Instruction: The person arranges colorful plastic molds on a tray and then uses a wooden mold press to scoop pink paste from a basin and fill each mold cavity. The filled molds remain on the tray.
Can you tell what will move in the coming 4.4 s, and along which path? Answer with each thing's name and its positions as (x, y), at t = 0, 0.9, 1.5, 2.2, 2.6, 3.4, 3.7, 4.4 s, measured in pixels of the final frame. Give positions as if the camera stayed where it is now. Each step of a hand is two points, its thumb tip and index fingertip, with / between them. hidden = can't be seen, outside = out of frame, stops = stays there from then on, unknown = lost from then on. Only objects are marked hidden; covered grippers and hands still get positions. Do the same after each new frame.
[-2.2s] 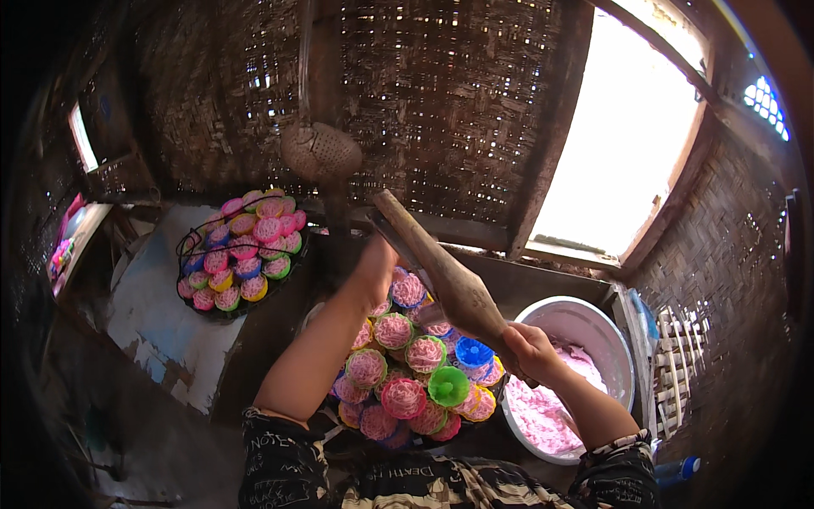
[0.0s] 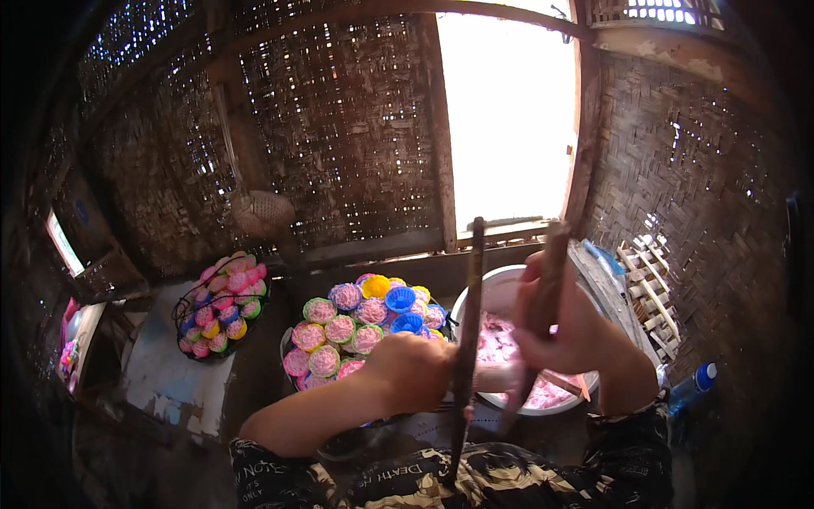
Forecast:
wooden press half with cylindrical cavity: (467, 350) (476, 319) (402, 317) (349, 375) (377, 368) (474, 330) (481, 324) (463, 319)
wooden press plunger: (537, 324) (556, 336) (499, 323) (433, 389) (440, 385) (500, 369) (507, 369) (496, 357)
wooden-handled paste spatula: hidden hidden hidden (568, 348) (557, 357) (551, 320) (535, 302) (551, 296)
left hand: (440, 379)/(434, 362) (507, 299)/(506, 298) (441, 343)/(440, 292) (380, 395)/(386, 358) (390, 344)/(404, 344) (481, 345)/(476, 319) (482, 349)/(474, 318) (470, 340)/(463, 316)
right hand: (526, 336)/(520, 278) (598, 339)/(593, 343) (542, 380)/(546, 370) (573, 352)/(573, 351) (565, 363)/(566, 361) (584, 323)/(574, 309) (547, 307)/(538, 290) (578, 299)/(585, 288)

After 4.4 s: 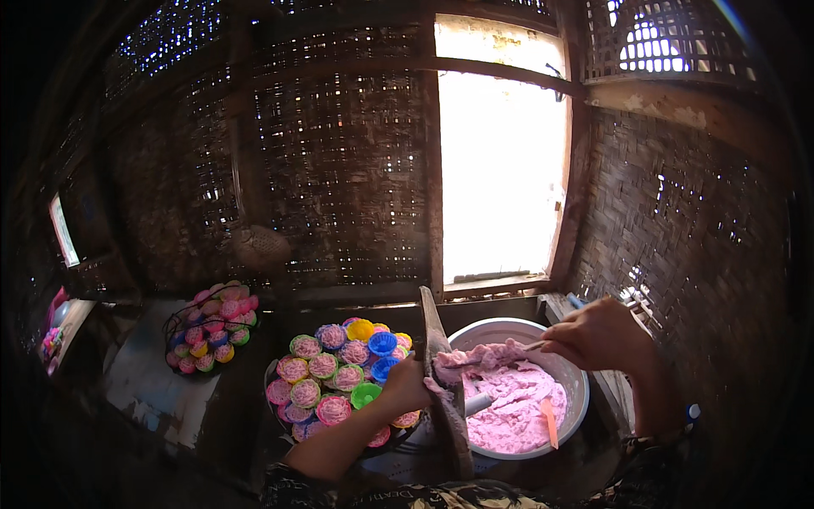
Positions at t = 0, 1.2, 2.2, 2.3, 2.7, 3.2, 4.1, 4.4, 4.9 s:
wooden press half with cylindrical cavity: (440, 369) (442, 360) (386, 337) (346, 330) (305, 336) (323, 382) (339, 404) (306, 434) (246, 483)
wooden press plunger: (471, 406) (476, 402) (445, 398) (424, 393) (388, 407) (446, 379) (355, 387) (263, 443) (209, 483)
wooden-handled paste spatula: (521, 350) (508, 366) (531, 356) (538, 359) (543, 378) hidden hidden hidden hidden
round tray stacked with colorful molds: (343, 379) (343, 379) (343, 379) (343, 379) (343, 379) (343, 379) (343, 379) (343, 379) (355, 395)
left hand: (446, 389)/(440, 366) (452, 373)/(447, 350) (413, 355)/(413, 344) (383, 354)/(382, 337) (326, 365)/(338, 347) (363, 399)/(359, 336) (369, 426)/(349, 401) (255, 439)/(253, 418) (214, 456)/(230, 447)
right hand: (547, 353)/(555, 342) (526, 388)/(530, 374) (544, 387)/(548, 375) (554, 383)/(559, 374) (542, 381)/(551, 368) (480, 393)/(427, 392) (379, 457)/(364, 389) (429, 336)/(430, 323) (426, 355)/(424, 364)

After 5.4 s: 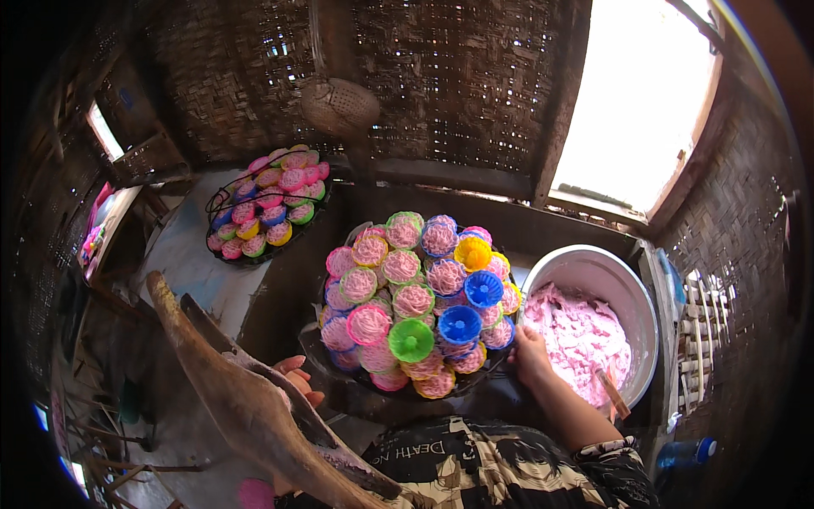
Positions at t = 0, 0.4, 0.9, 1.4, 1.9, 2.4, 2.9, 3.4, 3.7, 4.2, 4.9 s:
wooden press half with cylindrical cavity: (295, 405) (282, 412) (277, 411) (281, 399) (280, 397) (264, 386) hidden hidden hidden hidden hidden
wooden press plunger: (254, 414) (246, 429) (243, 426) (252, 414) (254, 413) (244, 406) (250, 404) (251, 402) (251, 403) (258, 400) (261, 405)
empty yellow plastic mold: (473, 253) (473, 253) (471, 276) stops
left hand: (290, 377)/(299, 371) (279, 384)/(290, 389) (273, 374)/(282, 387) (274, 376)/(284, 375) (274, 384)/(283, 369) (268, 377)/(280, 362) (262, 374)/(278, 362) (270, 378)/(279, 365) (268, 383)/(281, 367) (257, 384)/(277, 361) (254, 382)/(279, 366)
right hand: (514, 326)/(507, 334) (512, 354)/(512, 358) (474, 289)/(472, 279) (473, 285)/(463, 281) (469, 278)/(455, 275) (467, 249)/(467, 245) (460, 248)/(470, 247) (461, 254)/(473, 251) (454, 263)/(470, 254) (453, 245)/(462, 241) (465, 276)/(458, 267)

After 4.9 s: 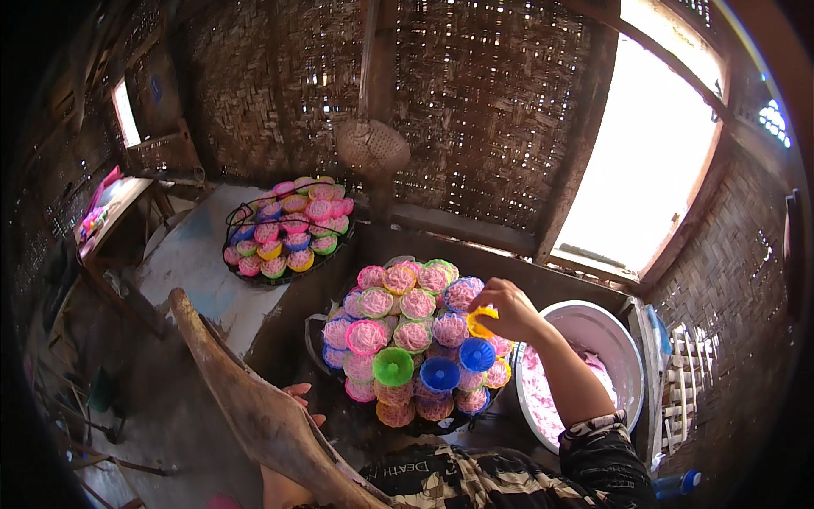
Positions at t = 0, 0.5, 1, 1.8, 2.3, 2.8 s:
left hand: (265, 400)/(293, 387) (265, 404)/(302, 385) (257, 406)/(303, 392) (262, 404)/(301, 388) (257, 398)/(301, 387) (248, 399)/(299, 384)
right hand: (477, 321)/(471, 312) (460, 398)/(452, 389) (462, 393)/(452, 383) (479, 320)/(485, 315) (465, 314)/(471, 312) (469, 317)/(476, 314)

